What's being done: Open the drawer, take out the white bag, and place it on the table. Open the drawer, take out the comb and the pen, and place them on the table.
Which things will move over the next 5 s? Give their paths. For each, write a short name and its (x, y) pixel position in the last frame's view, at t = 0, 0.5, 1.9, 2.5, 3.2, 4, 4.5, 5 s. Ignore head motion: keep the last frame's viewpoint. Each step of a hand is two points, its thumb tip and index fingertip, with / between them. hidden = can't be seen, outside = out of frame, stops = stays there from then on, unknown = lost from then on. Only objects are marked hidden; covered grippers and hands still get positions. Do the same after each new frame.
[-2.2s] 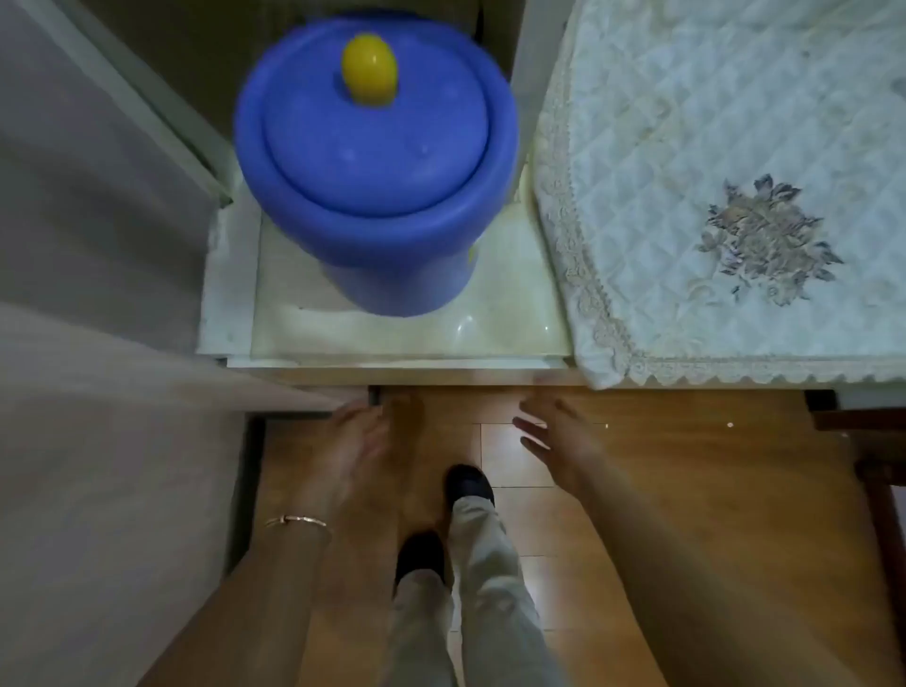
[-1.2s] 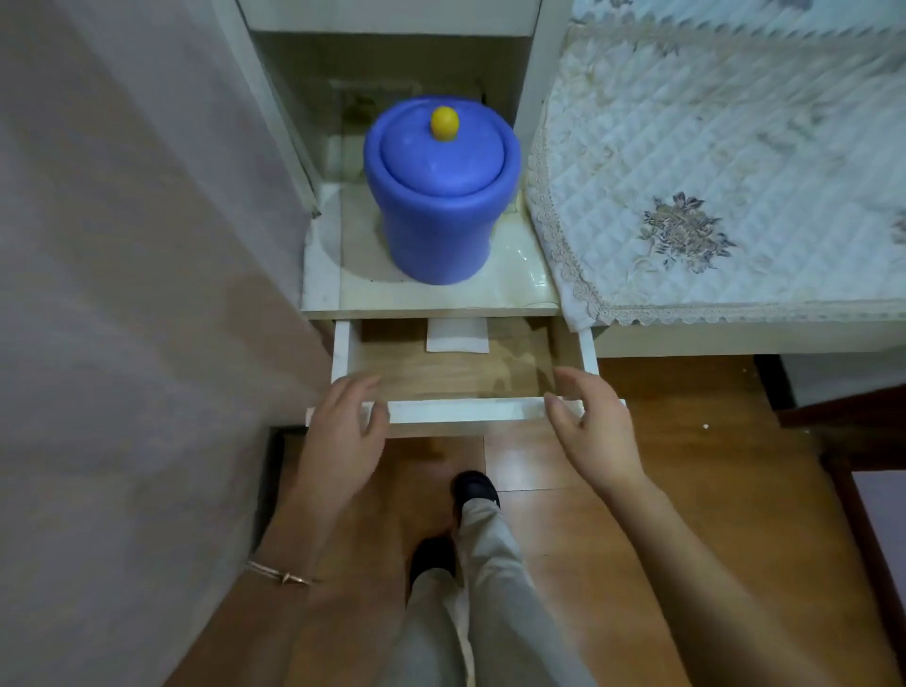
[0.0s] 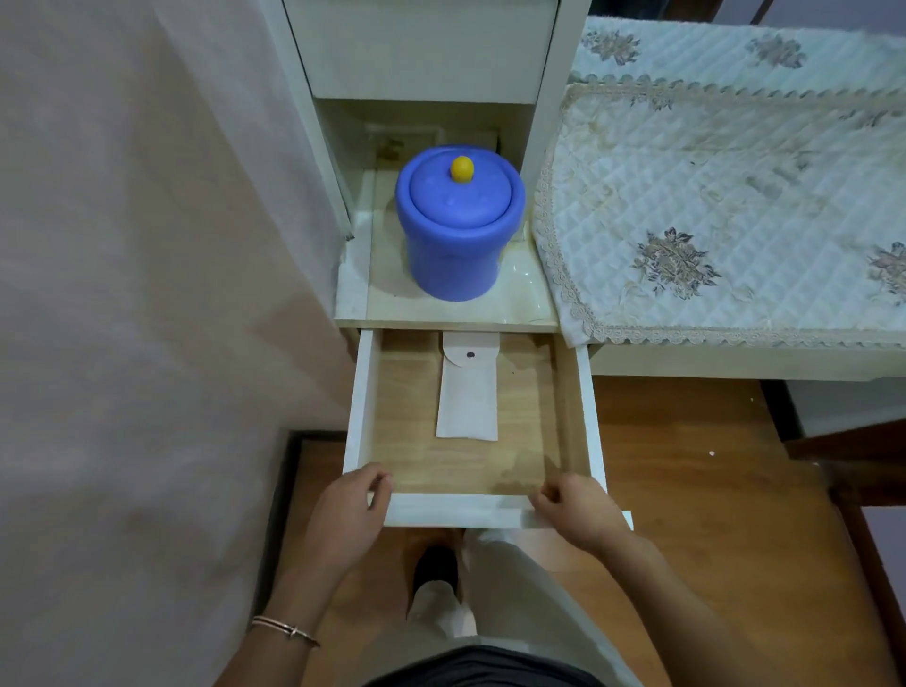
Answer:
small white drawer with wooden bottom: (470, 511) (478, 528) (478, 528) (478, 528) (475, 512) (455, 357) stops
white snap pouch: (469, 385) (463, 364) (618, 240) (608, 246) stops
left hand: (386, 478)/(393, 477) (375, 424)/(354, 390) (382, 433)/(345, 399) (374, 463)/(356, 426) (388, 517)/(369, 457) (397, 347)/(388, 308) (385, 372)/(385, 366) unknown
right hand: (534, 493)/(549, 517) (473, 408)/(491, 394) (618, 252)/(625, 254) (580, 279)/(595, 261) (536, 554)/(551, 530) (529, 371)/(527, 322) (555, 366)/(552, 332) unknown

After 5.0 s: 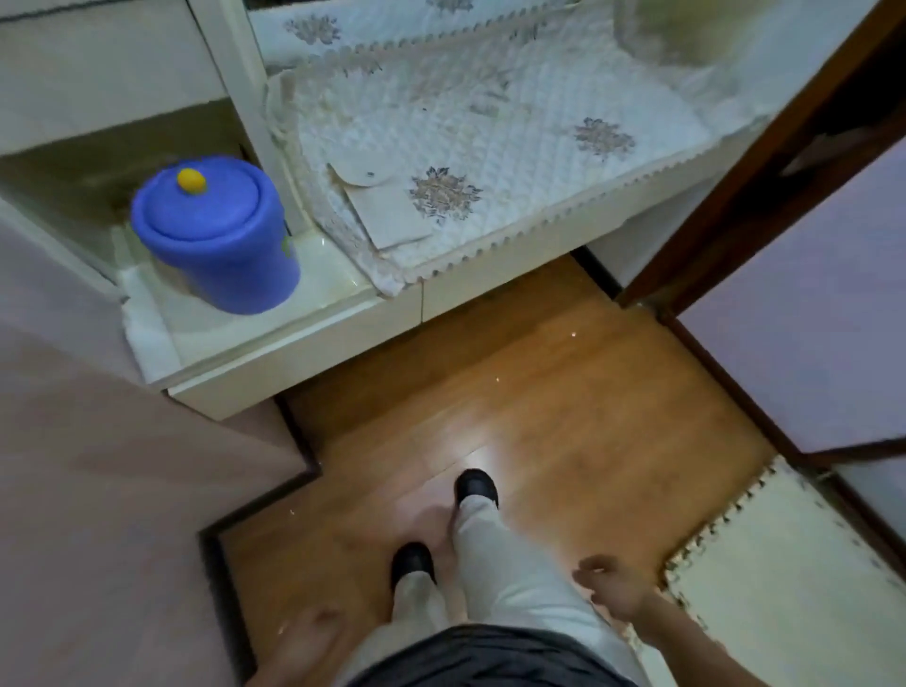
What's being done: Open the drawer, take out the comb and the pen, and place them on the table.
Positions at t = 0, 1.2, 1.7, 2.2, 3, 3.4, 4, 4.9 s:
wide white drawer: (531, 255) (531, 255) (531, 255) (531, 255) (540, 253) (579, 295) (601, 287) (650, 353)

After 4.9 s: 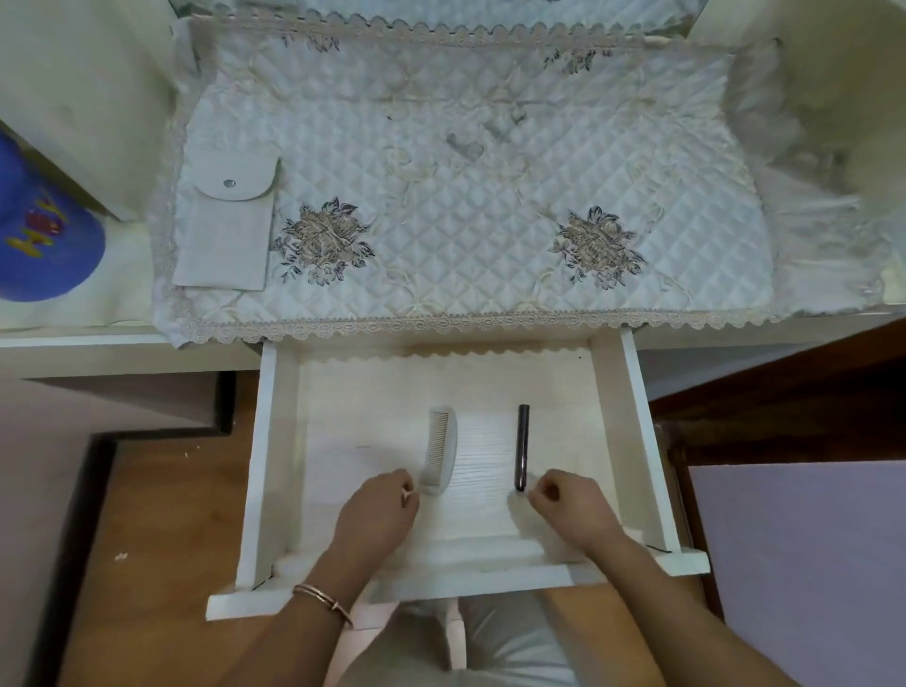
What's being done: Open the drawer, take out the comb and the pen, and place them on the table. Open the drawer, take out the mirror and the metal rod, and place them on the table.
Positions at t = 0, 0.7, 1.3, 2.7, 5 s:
wide white drawer: (460, 584) (460, 584) (460, 584) (461, 542) (418, 351)
white comb: (439, 450) (445, 413) (331, 228) stops
black pen: (522, 448) (506, 422) (414, 221) stops
left hand: (415, 485)/(410, 486) (438, 426)/(437, 435) (320, 228)/(304, 211) (339, 577)/(342, 558) (522, 554)/(525, 569)
right hand: (528, 488)/(539, 505) (501, 423)/(503, 409) (412, 216)/(421, 207) (541, 557)/(554, 525) (777, 630)/(759, 636)

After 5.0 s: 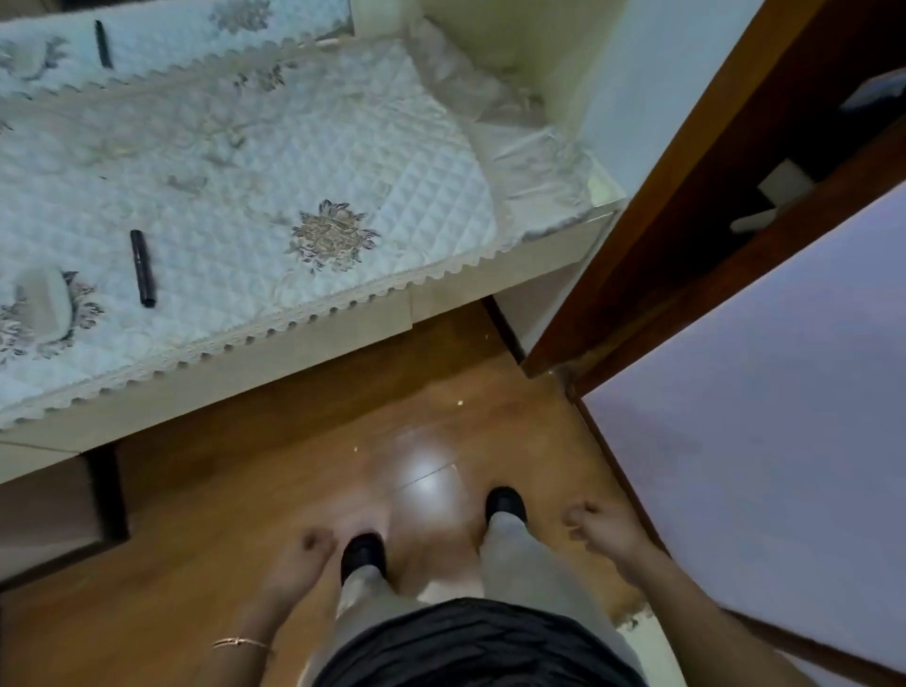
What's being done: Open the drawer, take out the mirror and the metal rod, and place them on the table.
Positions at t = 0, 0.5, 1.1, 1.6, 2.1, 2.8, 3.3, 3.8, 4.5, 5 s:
small white drawer with wooden bottom: (503, 275) (503, 275) (503, 275) (503, 275) (514, 273) (561, 294) (582, 338) (598, 370) (593, 365) (593, 365)
yellow hand mirror: hidden hidden hidden hidden hidden (597, 194) (597, 194) (597, 194) (513, 282) (519, 298)
thin metal rod: hidden hidden hidden hidden hidden (593, 221) (593, 221) (593, 221) (550, 279) (565, 293)
left hand: (338, 534)/(339, 547) (412, 501)/(417, 504) (430, 436)/(439, 435) (469, 342)/(470, 337) (442, 330)/(445, 318) (462, 329)/(441, 320) (479, 373)/(466, 366) (480, 397)/(478, 399) (497, 378)/(481, 376) (523, 370)/(490, 375)
right hand: (568, 509)/(561, 521) (624, 419)/(619, 424) (618, 375)/(610, 380) (552, 289)/(547, 297) (545, 286)/(538, 283) (604, 280)/(597, 275) (623, 315)/(630, 328) (631, 343)/(663, 348) (535, 338)/(539, 339) (557, 338)/(557, 343)

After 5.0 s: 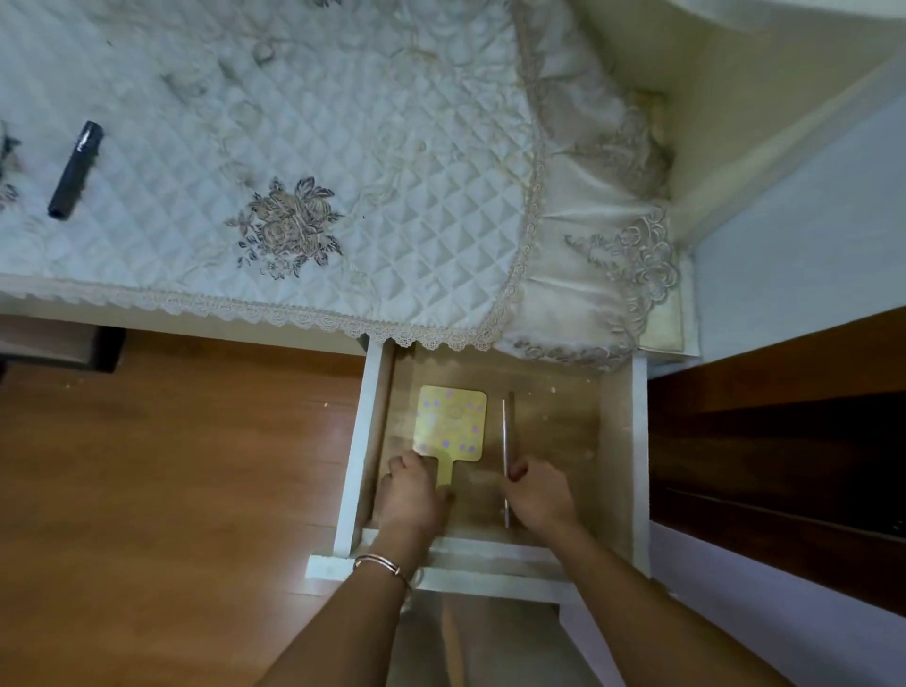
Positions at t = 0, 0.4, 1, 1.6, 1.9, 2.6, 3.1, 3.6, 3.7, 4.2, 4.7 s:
small white drawer with wooden bottom: (481, 581) (481, 581) (481, 581) (481, 581) (481, 581) (491, 585) (495, 435) (498, 352) (495, 353) (510, 360) (510, 360)
yellow hand mirror: (449, 432) (466, 435) (374, 282) (306, 200) stops
thin metal rod: (505, 462) (528, 464) (479, 318) (414, 218) stops
left hand: (450, 484)/(416, 462) (452, 490)/(435, 460) (366, 367)/(365, 355) (300, 248)/(289, 241) (319, 322)/(330, 305) (401, 596)/(392, 564) (405, 457)/(409, 397) (392, 359)/(414, 313) (392, 360)/(413, 313) (362, 515)/(367, 493) outside
right hand: (505, 476)/(506, 476) (524, 480)/(524, 477) (475, 351)/(479, 351) (413, 237)/(424, 233) (449, 304)/(450, 291) (557, 594)/(567, 567) (552, 472)/(589, 397) (562, 376)/(595, 325) (561, 376)/(594, 324) (565, 510)/(564, 476) (520, 654)/(521, 677)

